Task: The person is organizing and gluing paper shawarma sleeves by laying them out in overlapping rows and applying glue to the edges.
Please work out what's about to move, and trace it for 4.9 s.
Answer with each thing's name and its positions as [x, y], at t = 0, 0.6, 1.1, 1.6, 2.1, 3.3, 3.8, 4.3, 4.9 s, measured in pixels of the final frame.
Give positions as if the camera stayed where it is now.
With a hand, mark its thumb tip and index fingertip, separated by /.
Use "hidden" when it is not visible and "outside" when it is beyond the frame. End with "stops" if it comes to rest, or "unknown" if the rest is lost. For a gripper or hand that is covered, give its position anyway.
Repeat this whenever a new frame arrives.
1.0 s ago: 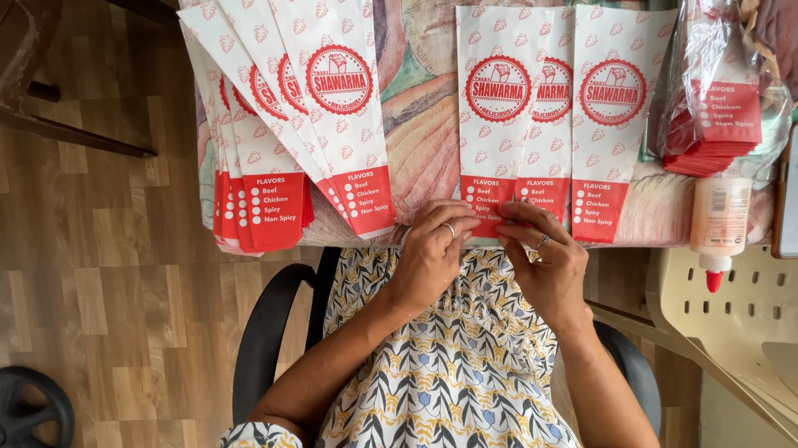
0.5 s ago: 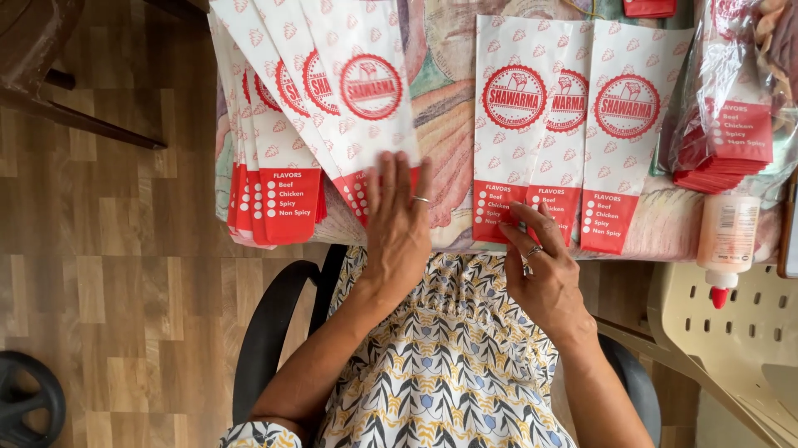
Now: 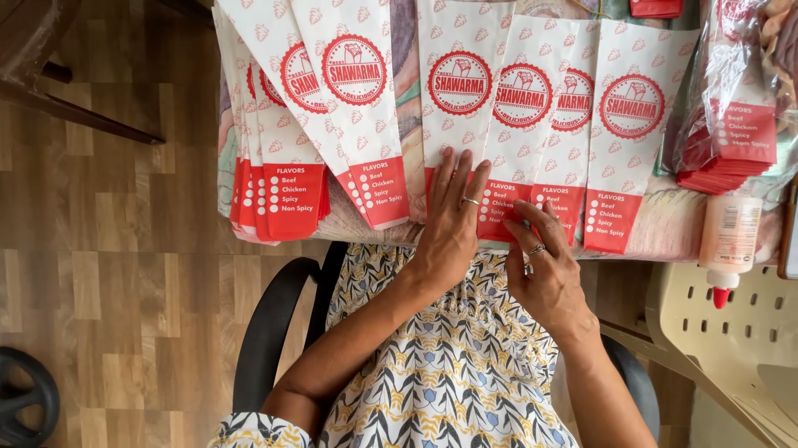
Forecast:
white and red shawarma paper sleeve: [359, 97] [359, 97] [359, 97] [359, 97] [359, 97] [290, 93] [390, 81] [388, 106] [390, 113]
white and red shawarma paper sleeve: [318, 102] [318, 102] [318, 102] [318, 102] [315, 105] [255, 98] stops
left hand: [462, 213]/[487, 163] [450, 244]/[452, 223] [443, 242]/[439, 230] [430, 227]/[439, 218] [375, 186]/[341, 155] [240, 163]/[234, 143] [364, 183]/[373, 156] [395, 194]/[391, 167] [388, 236]/[389, 227]
right hand: [518, 242]/[504, 222] [476, 243]/[465, 227] [455, 239]/[452, 233] [462, 229]/[459, 226] [461, 231]/[450, 218] [461, 232]/[445, 219] [461, 231]/[445, 215] [467, 231]/[449, 209] [402, 237]/[403, 227]

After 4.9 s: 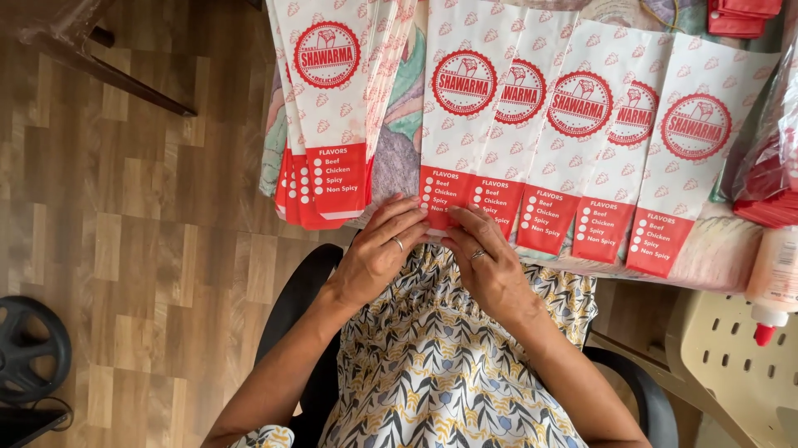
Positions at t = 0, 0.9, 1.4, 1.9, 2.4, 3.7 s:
white and red shawarma paper sleeve: [329, 85] [329, 85] [314, 81] [370, 79] [416, 102] [421, 107]
left hand: [429, 236]/[432, 227] [419, 229]/[435, 219] [331, 176]/[311, 143] [379, 184]/[386, 165] [404, 210]/[419, 163] [389, 219]/[389, 212]
right hand: [444, 238]/[447, 229] [457, 228]/[451, 223] [455, 228]/[446, 223] [456, 229]/[444, 218] [463, 233]/[447, 217] [407, 221]/[409, 220]

